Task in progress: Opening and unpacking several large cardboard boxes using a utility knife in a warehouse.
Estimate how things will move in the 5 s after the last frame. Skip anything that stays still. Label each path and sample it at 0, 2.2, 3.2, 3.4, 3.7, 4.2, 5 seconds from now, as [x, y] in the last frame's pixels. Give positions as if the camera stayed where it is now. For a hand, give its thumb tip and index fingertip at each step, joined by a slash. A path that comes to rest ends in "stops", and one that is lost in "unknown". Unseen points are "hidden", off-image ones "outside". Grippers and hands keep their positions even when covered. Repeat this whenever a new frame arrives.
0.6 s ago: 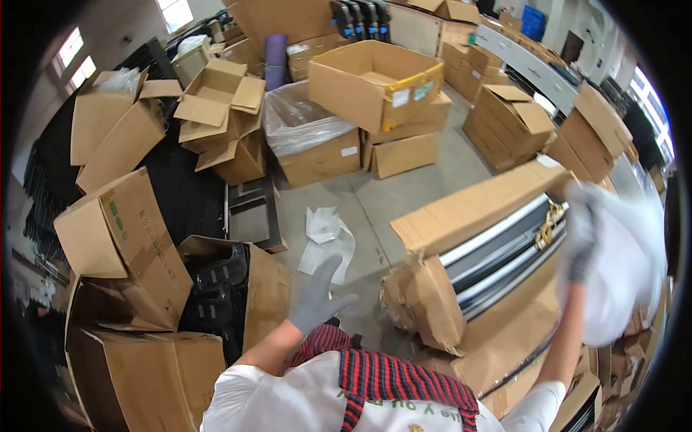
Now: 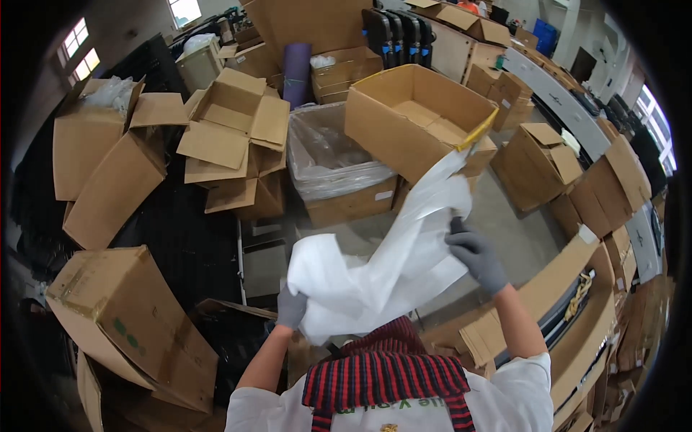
cardboard box with yellow tape: [419, 121] [484, 78] [608, 299] [616, 298] [624, 295] [627, 292] [630, 279]
utility knife: hidden hidden [619, 374] hidden [610, 413] outside [601, 409]
left hand: [305, 286]/[301, 275] [447, 121]/[459, 128] [594, 272]/[605, 284] [586, 266]/[604, 283] [594, 260]/[609, 276] [588, 256]/[600, 273] [594, 258]/[604, 270]
right hand: [453, 253]/[450, 243] [486, 92]/[502, 98] [614, 377]/[614, 385] [623, 391]/[617, 399] [609, 412]/[603, 416] unknown

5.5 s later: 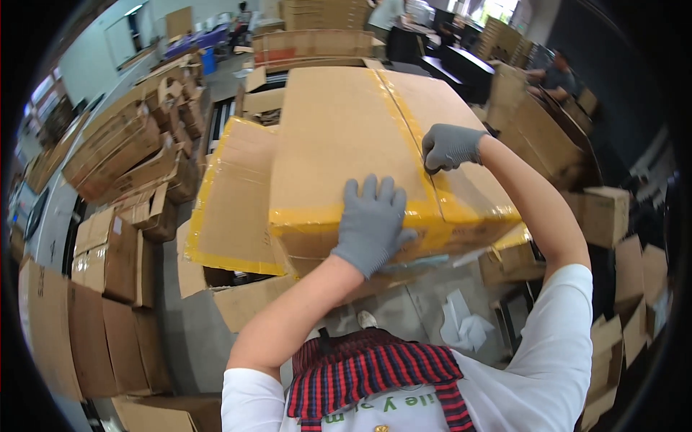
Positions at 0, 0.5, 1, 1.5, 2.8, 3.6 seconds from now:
cardboard box with yellow tape: [378, 173] [401, 187] [386, 189] [374, 184] [388, 185] [393, 185]
utility knife: [430, 170] [483, 245] [420, 239] [323, 234] [396, 233] [421, 223]
left hand: [407, 234]/[397, 195] [365, 212]/[354, 173] [303, 224]/[292, 185] [271, 189]/[279, 179] [328, 190]/[323, 180] [356, 215]/[348, 197]
right hand: [431, 166]/[435, 167] [492, 258]/[488, 248] [429, 250]/[431, 234] [351, 241]/[335, 234] [419, 248]/[410, 236] [440, 240]/[429, 225]

